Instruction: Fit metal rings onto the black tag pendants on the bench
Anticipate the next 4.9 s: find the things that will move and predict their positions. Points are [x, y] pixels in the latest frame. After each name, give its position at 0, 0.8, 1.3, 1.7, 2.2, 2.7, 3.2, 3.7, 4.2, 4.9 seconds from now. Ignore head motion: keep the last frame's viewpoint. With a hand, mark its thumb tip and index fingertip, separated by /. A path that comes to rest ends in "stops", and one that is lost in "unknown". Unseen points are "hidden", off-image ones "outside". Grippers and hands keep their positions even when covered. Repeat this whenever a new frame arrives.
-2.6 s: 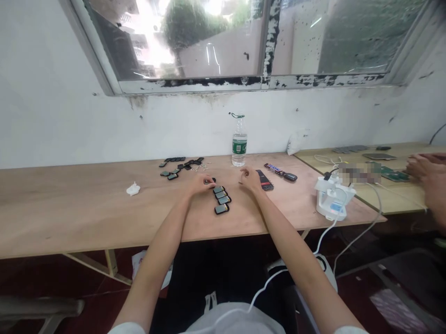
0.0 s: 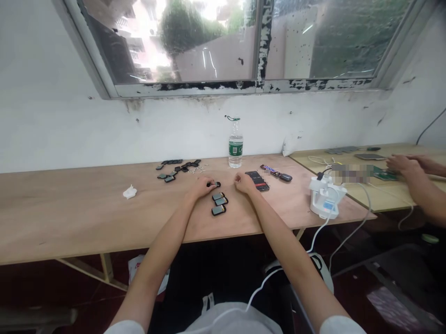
black tag pendant: [221, 201] [221, 201] [221, 201] [221, 201] [221, 201] [221, 201] [220, 196] [219, 194] [220, 193] [215, 194]
left hand: [216, 186]/[214, 188] [221, 198]/[218, 197] [220, 197]/[217, 194] [220, 197]/[216, 194] [219, 196]/[216, 193] [216, 195]/[213, 193] [218, 193]/[216, 191] [221, 199]/[219, 198] [220, 198]/[219, 197] [217, 198]/[211, 197]
right hand: [237, 184]/[235, 182] [222, 193]/[219, 195] [220, 193]/[221, 193] [220, 192]/[221, 190] [237, 183]/[233, 181] [227, 189]/[225, 189] [222, 195]/[222, 194] [224, 195]/[226, 194] [223, 193]/[227, 194] [239, 177]/[237, 177]

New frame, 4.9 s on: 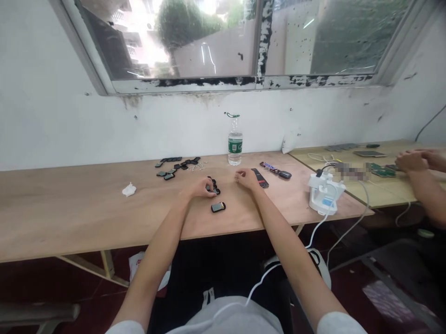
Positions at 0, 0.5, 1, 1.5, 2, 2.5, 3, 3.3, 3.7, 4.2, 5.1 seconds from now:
black tag pendant: [210, 179] hidden hidden hidden hidden [212, 180] [204, 189] stops
black tag pendant: [213, 186] [213, 186] [213, 186] [213, 186] [213, 186] [213, 186] [213, 186] [213, 186] [213, 186] [213, 191] [214, 196]
black tag pendant: [215, 191] [211, 191] hidden hidden hidden [212, 192] [212, 192] [212, 192] [212, 192] [213, 196] [213, 202]
black tag pendant: [218, 207] [216, 206] [220, 187] [219, 185] [219, 185] [217, 180] [207, 178] [207, 178] [207, 178] [212, 181] [215, 185]
left hand: [216, 195]/[211, 194] [218, 189]/[213, 189] [223, 191]/[219, 186] [219, 189]/[218, 185] [220, 190]/[218, 187] [218, 184]/[215, 181] [195, 177]/[192, 176] [200, 180]/[197, 181] [199, 173]/[199, 176] [221, 191]/[218, 181] [213, 185]/[213, 187]
right hand: [238, 174]/[236, 175] [224, 210]/[220, 202] [223, 191]/[223, 185] [221, 190]/[223, 183] [221, 191]/[224, 184] [225, 178]/[226, 177] [241, 168]/[238, 170] [249, 162]/[244, 166] [241, 165]/[238, 170] [234, 172]/[232, 176] [242, 184]/[236, 180]

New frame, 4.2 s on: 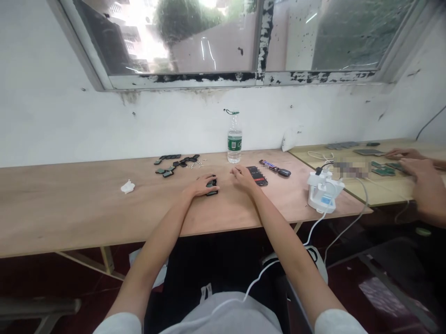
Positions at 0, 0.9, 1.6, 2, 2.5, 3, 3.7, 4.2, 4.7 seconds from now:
black tag pendant: [210, 178] [213, 182] [218, 178] [220, 176] [217, 174] [215, 174] stops
left hand: [219, 188]/[217, 179] [212, 182]/[212, 184] [219, 183]/[217, 183] [219, 179]/[220, 180] [218, 178]/[217, 179] [216, 176]/[215, 177] [214, 187]/[212, 187] [213, 191]/[212, 188] unknown
right hand: [232, 169]/[231, 174] [240, 182]/[234, 178] [229, 176]/[228, 174] [223, 175]/[224, 174] [222, 178]/[220, 175] [238, 173]/[233, 168] [239, 180]/[234, 176] [238, 181]/[233, 179] [235, 180]/[231, 178]

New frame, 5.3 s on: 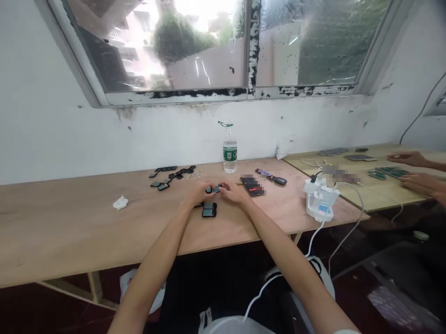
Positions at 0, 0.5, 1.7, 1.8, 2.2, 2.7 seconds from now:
left hand: [214, 192]/[215, 191] [217, 192]/[218, 188] [219, 190]/[219, 185] [218, 191]/[220, 184] [218, 192]/[220, 186] [215, 189]/[215, 182]

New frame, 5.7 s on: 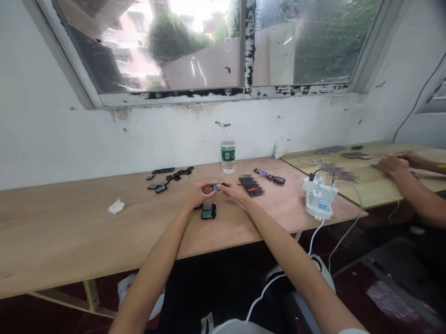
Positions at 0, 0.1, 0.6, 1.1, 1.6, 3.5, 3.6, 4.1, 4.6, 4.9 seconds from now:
right hand: [215, 184]/[219, 190] [215, 184]/[221, 190] [216, 184]/[222, 191] [217, 184]/[221, 189] [216, 184]/[219, 189] [217, 185]/[219, 188] [217, 184]/[220, 188] [217, 183]/[219, 187] [226, 186]/[221, 177] [223, 181]/[221, 175]

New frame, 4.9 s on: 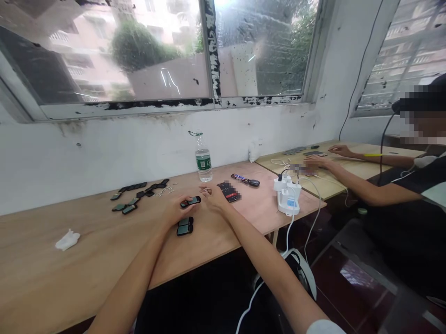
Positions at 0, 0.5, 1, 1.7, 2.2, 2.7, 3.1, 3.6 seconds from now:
right hand: [200, 192]/[197, 186] [197, 192]/[200, 188] [198, 189]/[198, 186] [193, 195]/[196, 195] [191, 195]/[196, 197] unknown

